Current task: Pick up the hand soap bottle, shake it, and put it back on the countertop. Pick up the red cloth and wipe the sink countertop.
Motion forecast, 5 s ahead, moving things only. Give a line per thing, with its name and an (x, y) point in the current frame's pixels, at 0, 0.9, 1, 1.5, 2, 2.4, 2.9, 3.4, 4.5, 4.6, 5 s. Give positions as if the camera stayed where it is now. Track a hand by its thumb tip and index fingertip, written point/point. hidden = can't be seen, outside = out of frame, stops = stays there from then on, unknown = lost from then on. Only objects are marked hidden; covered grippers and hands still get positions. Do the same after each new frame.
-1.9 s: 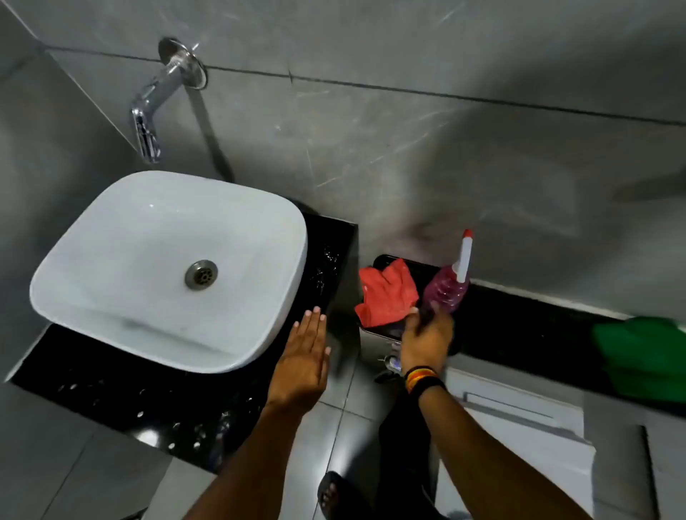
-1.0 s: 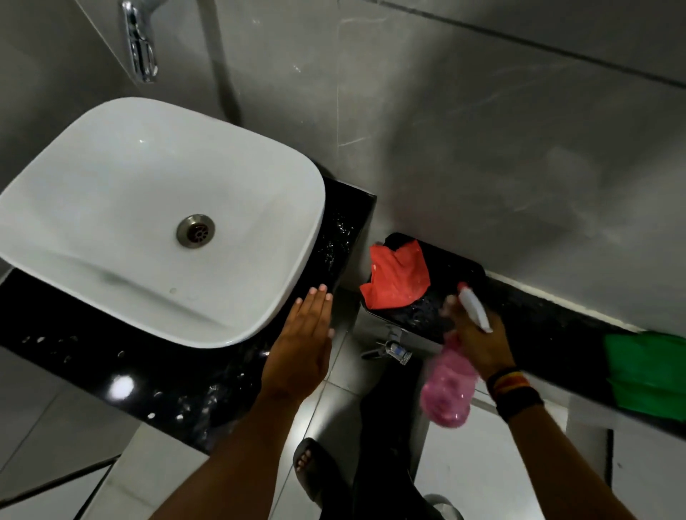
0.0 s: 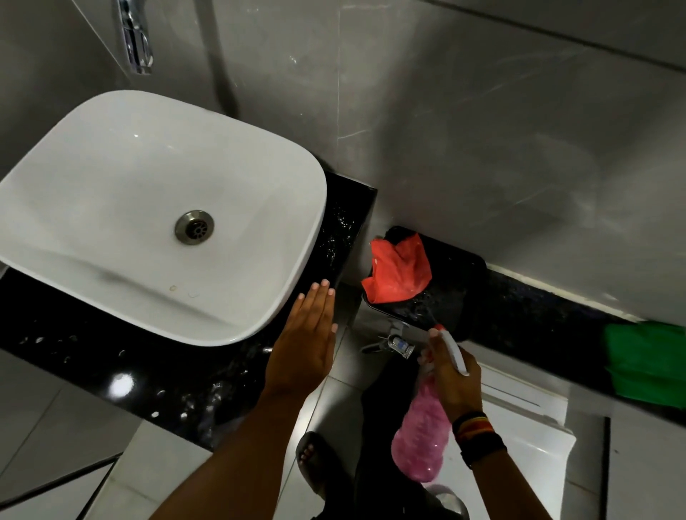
pink spray bottle: (427, 419) (430, 429) (428, 432) (460, 314) (466, 277) (474, 272) stops
red cloth: (397, 270) (397, 270) (397, 270) (397, 270) (397, 270) (397, 270) (396, 263) (353, 195) (344, 247) (335, 265) (272, 378)
left hand: (332, 325)/(329, 290) (332, 324)/(329, 291) (333, 324)/(329, 290) (332, 323)/(329, 291) (328, 324)/(328, 290) (329, 325)/(328, 289) (329, 323)/(328, 288) (331, 325)/(328, 290) (301, 349)/(297, 312) (279, 377)/(274, 338) (224, 417)/(218, 376)
right hand: (433, 333)/(423, 349) (428, 335)/(421, 351) (440, 337)/(430, 357) (489, 246)/(481, 255) (469, 245)/(498, 240) (421, 279)/(423, 281) (410, 257)/(415, 263) (331, 232)/(339, 204) (311, 275)/(319, 249) (302, 295)/(313, 269) (232, 413)/(255, 359)

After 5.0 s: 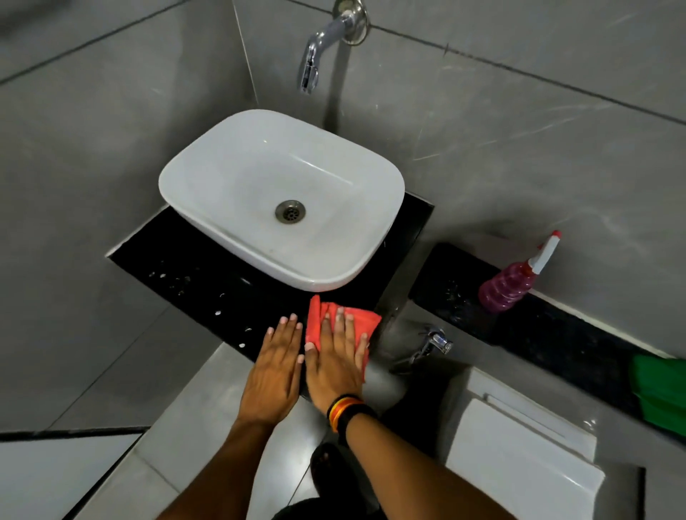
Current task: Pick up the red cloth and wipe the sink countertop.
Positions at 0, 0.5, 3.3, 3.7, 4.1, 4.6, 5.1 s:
red cloth: (341, 330) (315, 347) hidden (297, 337) (295, 337) (325, 343) (398, 245)
left hand: (299, 354)/(297, 323) (253, 357)/(248, 327) unknown
right hand: (313, 345)/(330, 313) (311, 347)/(305, 319) (324, 321)/(351, 310) (341, 324)/(356, 306) (264, 348)/(298, 316) (313, 335)/(331, 310) (398, 230)/(412, 221)

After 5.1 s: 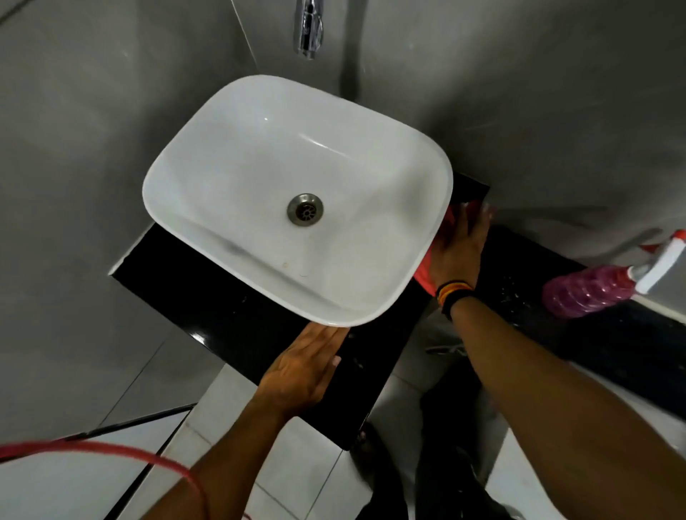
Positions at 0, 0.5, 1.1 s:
red cloth: (442, 249) (464, 232) (521, 257)
left hand: (336, 356)/(345, 322) (337, 354)/(346, 321) (467, 301)/(468, 268)
right hand: (442, 227)/(459, 211) (484, 204)/(498, 193) (500, 268)/(519, 246)

